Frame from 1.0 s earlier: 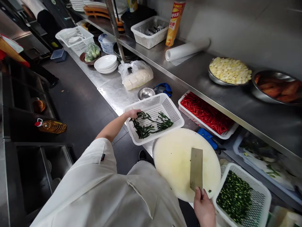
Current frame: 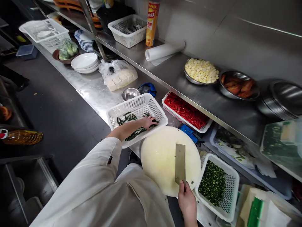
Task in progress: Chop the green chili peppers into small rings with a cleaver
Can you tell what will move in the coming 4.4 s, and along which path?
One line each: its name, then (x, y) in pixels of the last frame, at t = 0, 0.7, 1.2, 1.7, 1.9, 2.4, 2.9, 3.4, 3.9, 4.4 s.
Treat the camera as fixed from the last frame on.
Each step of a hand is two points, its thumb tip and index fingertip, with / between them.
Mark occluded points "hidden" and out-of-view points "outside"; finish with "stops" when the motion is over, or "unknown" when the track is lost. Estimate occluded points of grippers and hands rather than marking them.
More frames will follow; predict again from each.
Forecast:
bunch of green chili peppers: (151, 121) (164, 143) (166, 148) stops
left hand: (150, 130)/(158, 125) (164, 148)/(170, 147) (149, 121)/(150, 118) unknown

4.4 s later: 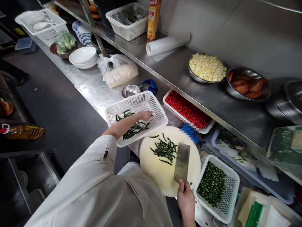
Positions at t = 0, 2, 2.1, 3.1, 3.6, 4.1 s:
steel cleaver: (182, 163) (179, 154) (190, 164) (176, 177) (175, 168) (177, 168)
bunch of green chili peppers: (165, 149) (165, 149) (170, 155) (185, 168) (181, 166) (181, 164)
left hand: (150, 119)/(151, 117) (136, 128)/(138, 122) (156, 144)/(159, 139) (176, 155)/(178, 146) (175, 154)/(180, 151) (168, 152)/(175, 150)
right hand: (181, 179)/(179, 183) (181, 177)/(178, 179) (191, 183)/(184, 185) (196, 190)/(193, 191) (194, 184)/(191, 183) (196, 190)/(192, 184)

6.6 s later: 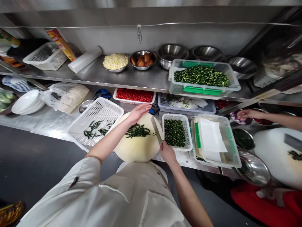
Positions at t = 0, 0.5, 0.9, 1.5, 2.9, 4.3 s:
steel cleaver: (157, 130) (155, 130) (161, 131) (160, 129) (150, 122) (146, 123)
bunch of green chili peppers: (137, 131) (136, 131) (135, 132) (133, 129) (132, 128) (129, 129)
left hand: (146, 110)/(148, 106) (147, 138)/(147, 127) (143, 127)/(141, 119) (145, 136)/(149, 126) (148, 136)/(149, 136) (144, 137)/(144, 136)
right hand: (161, 145)/(161, 144) (160, 144)/(160, 143) (161, 145)/(161, 144) (159, 143)/(159, 142) (153, 134)/(155, 135) (149, 134)/(150, 136)

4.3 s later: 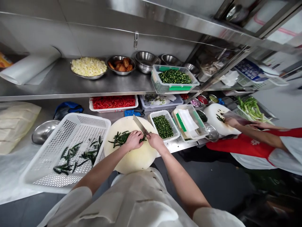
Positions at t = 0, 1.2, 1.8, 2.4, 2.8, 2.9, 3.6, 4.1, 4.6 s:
left hand: (143, 141)/(142, 139) (143, 140)/(141, 131) (142, 139)/(143, 131) (144, 138)/(144, 138) (143, 139)/(143, 138) (143, 139)/(143, 138) (141, 140)/(142, 138) (138, 140)/(139, 139) (139, 138)/(139, 137)
right hand: (147, 135)/(148, 137) (149, 136)/(149, 138) (152, 137)/(152, 138) (150, 135)/(150, 136) (148, 134)/(148, 136) (147, 134)/(147, 136) (145, 135)/(146, 137) (142, 136)/(142, 137) (141, 136)/(142, 136)

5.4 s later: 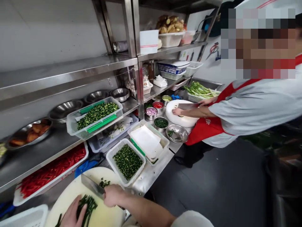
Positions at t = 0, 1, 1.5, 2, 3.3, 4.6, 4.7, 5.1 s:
steel cleaver: (93, 186) (91, 188) (89, 189) (90, 188) (78, 194) (74, 199) (74, 197) (88, 189)
bunch of green chili peppers: (85, 208) (81, 212) (79, 216) (78, 221) (76, 226) outside outside (79, 224)
left hand: (83, 211)/(83, 198) (91, 209)/(89, 199) (88, 203)/(86, 195) (90, 222)/(85, 203) (92, 210)/(93, 208) (89, 218)/(91, 214) (87, 217)/(89, 211) (97, 208)/(89, 197)
right hand: (103, 203)/(103, 200) (104, 195)/(105, 193) (103, 197)/(103, 193) (103, 196)/(104, 192) (91, 199)/(96, 196) (89, 205)/(95, 203) (89, 204)/(95, 202) (99, 194)/(104, 193)

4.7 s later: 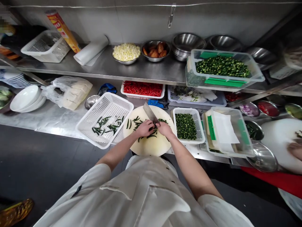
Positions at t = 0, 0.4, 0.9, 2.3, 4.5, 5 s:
steel cleaver: (150, 113) (159, 117) (157, 115) (152, 115) (158, 112) (159, 112)
left hand: (153, 129)/(154, 128) (158, 130)/(156, 121) (157, 133)/(158, 128) (154, 133)/(154, 130) (157, 130)/(154, 119) (158, 129)/(158, 120)
right hand: (157, 125)/(157, 126) (165, 126)/(165, 128) (164, 126)/(164, 127) (158, 127)/(159, 129) (161, 129)/(161, 125) (164, 123)/(163, 125)

